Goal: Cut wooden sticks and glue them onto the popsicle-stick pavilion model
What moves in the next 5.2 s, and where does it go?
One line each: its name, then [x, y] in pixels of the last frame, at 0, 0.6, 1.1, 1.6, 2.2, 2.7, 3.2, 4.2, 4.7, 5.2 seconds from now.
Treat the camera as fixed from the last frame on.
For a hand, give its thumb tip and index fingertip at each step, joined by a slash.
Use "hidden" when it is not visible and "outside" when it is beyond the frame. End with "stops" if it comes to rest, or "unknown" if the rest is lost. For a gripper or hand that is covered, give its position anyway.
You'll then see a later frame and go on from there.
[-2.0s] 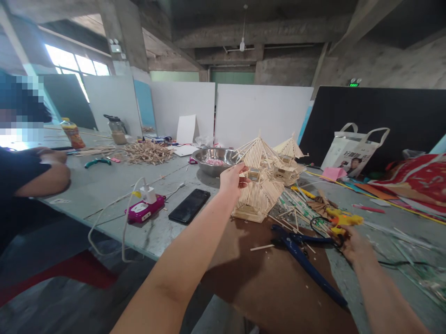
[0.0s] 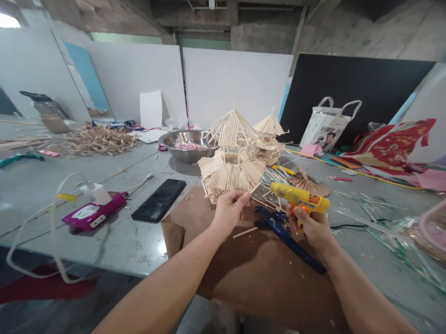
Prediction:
yellow hot glue gun: [301, 199] [301, 200] [298, 202] [302, 200] [297, 201] [304, 196] [259, 127] [236, 121] [236, 122] [275, 127]
short wooden stick: [255, 188] [254, 189] [254, 190] [255, 190] [254, 188] [245, 184] [223, 175] [216, 173] [217, 173] [213, 166]
left hand: [251, 194]/[249, 200] [251, 194]/[249, 201] [252, 194]/[250, 201] [252, 195]/[251, 203] [251, 194]/[250, 202] [243, 188]/[243, 197] [223, 181]/[227, 188] [221, 180]/[224, 187] [221, 180]/[224, 189] [214, 174]/[217, 182]
right hand: [294, 207]/[290, 213] [292, 208]/[289, 212] [288, 210]/[288, 214] [292, 207]/[291, 213] [286, 211]/[288, 216] [293, 204]/[289, 204] [254, 137]/[263, 149] [229, 134]/[242, 142] [231, 135]/[242, 143] [268, 137]/[270, 148]

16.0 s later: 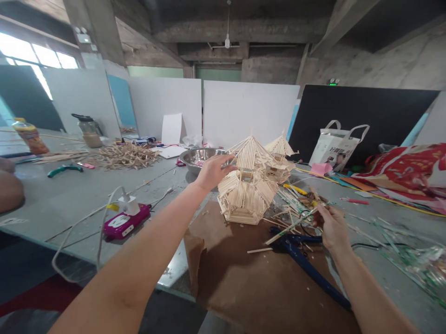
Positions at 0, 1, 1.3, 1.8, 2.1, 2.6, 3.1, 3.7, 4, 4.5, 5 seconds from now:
long wooden chopstick: [293, 225] [293, 226] [293, 227] [293, 227] [293, 227] [292, 228] [291, 228] [292, 228] [297, 224] [325, 204] [304, 216]
long wooden chopstick: [293, 226] [293, 227] [293, 228] [293, 228] [293, 228] [292, 229] [291, 229] [292, 229] [297, 225] [325, 205] [304, 217]
clear green-printed chopstick wrapper: [298, 222] [299, 222] [298, 223] [298, 222] [298, 222] [297, 223] [297, 223] [298, 223] [303, 220] [325, 205] [300, 218]
left hand: [237, 168]/[235, 158] [237, 167]/[236, 159] [238, 167]/[237, 159] [238, 169]/[236, 159] [239, 168]/[236, 159] [232, 174]/[232, 169] [234, 170]/[236, 166] [234, 172]/[235, 169] [259, 210]/[259, 211] [268, 246]/[267, 245] [275, 230]/[274, 225]
right hand: [317, 205]/[317, 210] [315, 205]/[316, 212] [315, 205]/[316, 212] [315, 205]/[316, 212] [315, 205]/[316, 212] [316, 204]/[316, 211] [316, 204]/[316, 212] [317, 204]/[317, 211] [322, 203]/[322, 208] [340, 201]/[345, 206] [329, 199]/[329, 203]

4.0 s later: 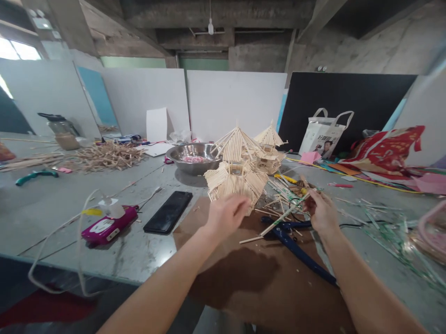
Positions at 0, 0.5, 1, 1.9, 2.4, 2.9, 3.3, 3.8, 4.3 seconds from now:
long wooden chopstick: [286, 213] [312, 192] [291, 205] [281, 206] [338, 201] [312, 193] [281, 211] [280, 203] [230, 190]
long wooden chopstick: [286, 214] [312, 193] [292, 206] [282, 207] [338, 202] [312, 194] [281, 212] [281, 204] [282, 206]
clear green-printed chopstick wrapper: [291, 209] [312, 193] [288, 208] [273, 212] [268, 211] [262, 216] [263, 218] [264, 220] [265, 222]
left hand: [247, 203]/[248, 204] [259, 237]/[259, 236] [264, 222]/[264, 216] [261, 221]/[258, 231] [256, 220]/[252, 230] [259, 227]/[256, 220] [265, 227]/[261, 226] [261, 224]/[258, 229] [235, 206]/[235, 192]
right hand: [309, 191]/[309, 196] [325, 187]/[330, 192] [315, 187]/[315, 191] [289, 199]/[284, 203] [368, 201]/[367, 204] [337, 189]/[333, 191] [298, 194]/[294, 197] [270, 213]/[266, 214] [279, 203]/[281, 211]

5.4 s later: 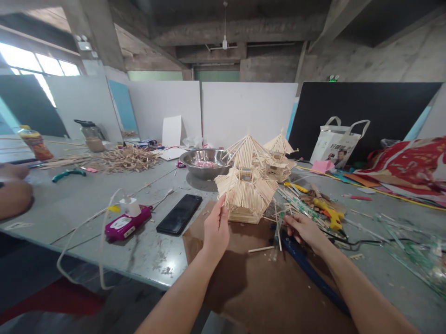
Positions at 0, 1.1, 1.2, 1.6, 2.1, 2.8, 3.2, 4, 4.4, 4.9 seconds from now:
long wooden chopstick: [227, 193] [227, 192] [226, 191] [220, 203] [218, 204] [219, 203] [218, 204] [220, 204] [234, 213] [270, 204]
long wooden chopstick: [278, 227] [265, 224] stops
clear green-printed chopstick wrapper: [277, 234] [280, 238] [280, 238] [281, 237] [281, 239] [281, 239] [281, 239] [282, 238] [288, 232] [287, 234]
left hand: [226, 209]/[225, 196] [227, 202]/[227, 192] [228, 198]/[228, 189] [234, 177]/[235, 179] [233, 166]/[238, 171] [234, 166]/[239, 172] [235, 166]/[237, 173] [235, 167]/[237, 174] [245, 177]/[249, 183] [273, 209]/[273, 217]
right hand: [284, 215]/[287, 227] [282, 218]/[284, 226] [282, 218]/[284, 226] [282, 219]/[285, 227] [282, 218]/[285, 227] [282, 218]/[285, 226] [282, 218]/[285, 227] [282, 218]/[284, 226] [301, 205]/[300, 211] [315, 212]/[316, 214]

